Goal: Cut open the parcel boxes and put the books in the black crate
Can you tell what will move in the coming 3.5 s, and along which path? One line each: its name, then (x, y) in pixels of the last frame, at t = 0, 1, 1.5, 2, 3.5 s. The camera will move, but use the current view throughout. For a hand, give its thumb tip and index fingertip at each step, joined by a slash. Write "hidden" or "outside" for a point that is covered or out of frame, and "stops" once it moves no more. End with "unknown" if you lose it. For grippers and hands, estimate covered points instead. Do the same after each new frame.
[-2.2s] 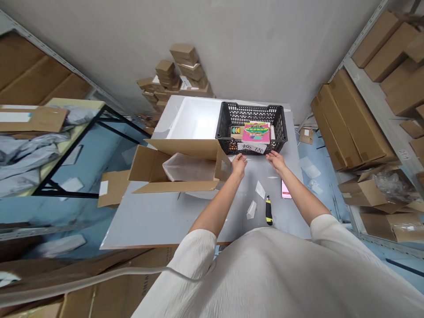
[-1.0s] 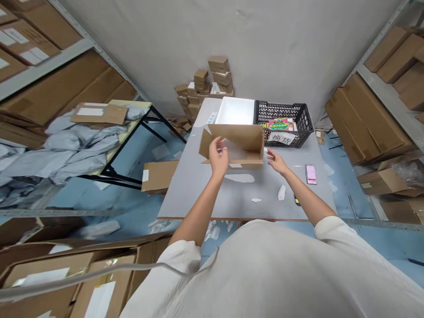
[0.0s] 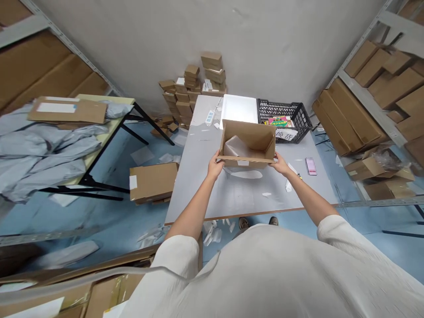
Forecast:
open cardboard box with plastic wrap: (247, 146) (296, 137) (337, 141) (344, 161) hidden
left hand: (226, 162)/(221, 148) (277, 157)/(273, 140) (316, 150)/(315, 133) (320, 148)/(319, 134) (222, 180)/(217, 169)
right hand: (267, 163)/(269, 151) (323, 159)/(321, 152) (361, 164)/(359, 158) (351, 167)/(353, 163) (245, 169)/(243, 166)

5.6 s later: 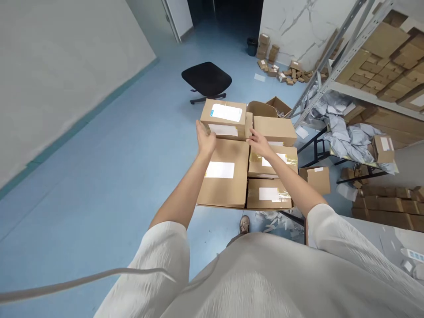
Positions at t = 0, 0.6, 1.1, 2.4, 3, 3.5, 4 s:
small parcel with blue-marked label: (224, 118) (228, 120) (293, 133) (355, 300) (360, 310) (364, 316) (364, 316)
left hand: (214, 133)/(198, 117) (218, 139)/(206, 119) (274, 146)/(270, 124) (338, 291)/(344, 282) (339, 275)/(342, 266) (310, 223)/(313, 212) (265, 179)/(268, 169)
right hand: (243, 139)/(247, 127) (242, 137)/(249, 119) (301, 157)/(310, 142) outside (362, 311)/(360, 299) (329, 244)/(327, 233) (291, 190)/(291, 180)

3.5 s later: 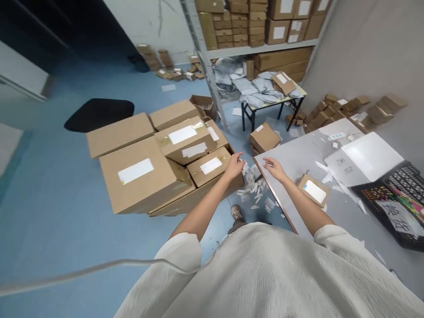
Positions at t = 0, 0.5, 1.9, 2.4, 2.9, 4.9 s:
medium parcel with yellow tape and labels: (186, 140) (186, 140) (250, 138) (284, 157) (297, 166) hidden
left hand: (244, 162)/(244, 153) (185, 155)/(183, 146) (237, 151)/(236, 143) (270, 164)/(272, 158) (283, 170)/(284, 165) (171, 136)/(164, 129)
right hand: (262, 165)/(261, 160) (212, 149)/(212, 142) (261, 142)/(264, 142) (294, 165)/(296, 166) (305, 177)/(307, 175) (191, 120)/(196, 111)

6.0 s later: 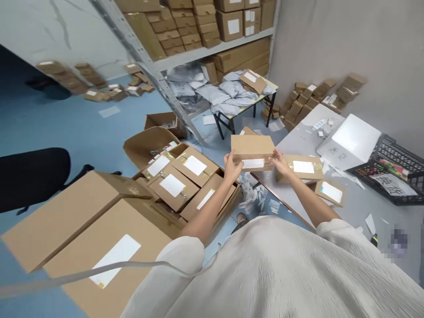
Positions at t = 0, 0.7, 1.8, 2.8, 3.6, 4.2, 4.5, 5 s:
medium parcel with yellow tape and labels: (301, 169) (301, 169) (301, 169) (301, 169) (301, 169) (316, 159) (313, 158) (312, 160)
plain-topped parcel with side label: (252, 151) (270, 165) (277, 169) (274, 162) (280, 153) stops
left hand: (242, 163)/(236, 150) (257, 178)/(254, 166) (262, 180)/(265, 170) (261, 175)/(265, 167) (278, 168)/(281, 161) (309, 173)/(313, 165) (312, 174)/(314, 166) (310, 178)/(312, 169)
right hand: (270, 160)/(274, 149) (284, 173)/(285, 166) (289, 182)/(285, 176) (276, 176)/(278, 168) (305, 179)/(305, 174) (327, 171)/(327, 165) (327, 167)/(331, 159) (326, 168)/(328, 161)

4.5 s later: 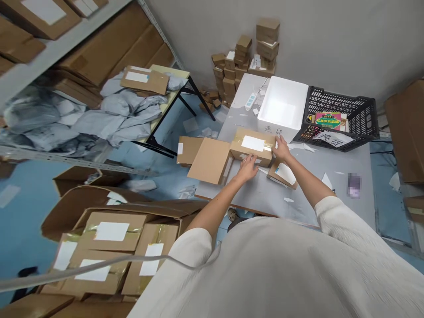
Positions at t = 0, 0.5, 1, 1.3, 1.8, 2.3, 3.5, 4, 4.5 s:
medium parcel with yellow tape and labels: (253, 147) (253, 149) (255, 152) (258, 161) (248, 159) stops
plain-topped parcel with side label: (211, 161) (211, 161) (211, 161) (211, 161) (211, 161) (211, 161) (210, 160) (212, 156) (214, 151)
left hand: (257, 167)/(257, 156) (257, 171)/(257, 159) (251, 168)/(251, 156) (250, 176)/(254, 164) (253, 179)/(245, 161) (256, 177)/(248, 159) (223, 174)/(223, 161) (222, 176)/(222, 161) (222, 172)/(224, 158)
right hand: (271, 149)/(274, 137) (270, 151)/(271, 140) (268, 166)/(269, 157) (265, 178)/(267, 168) (255, 177)/(258, 163) (253, 175)/(257, 162) (255, 176)/(257, 168) (250, 177)/(255, 167) (249, 178)/(254, 166)

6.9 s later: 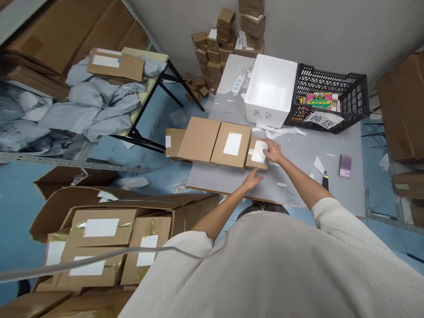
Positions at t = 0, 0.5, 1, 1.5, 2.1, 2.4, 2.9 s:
small parcel with blue-marked label: (258, 154) (258, 153) (258, 154) (276, 163) (290, 165) (290, 164) (293, 159)
left hand: (263, 177)/(260, 169) (259, 176)/(260, 171) (257, 174)/(257, 172) (267, 170)/(267, 169) (278, 160)/(275, 155) (282, 160)/(275, 150) unknown
right hand: (265, 151)/(263, 141) (269, 161)/(269, 151) (265, 146)/(264, 138) (290, 157)/(289, 158) (304, 168)/(302, 165) (299, 164)/(301, 155) (306, 161)/(309, 154)

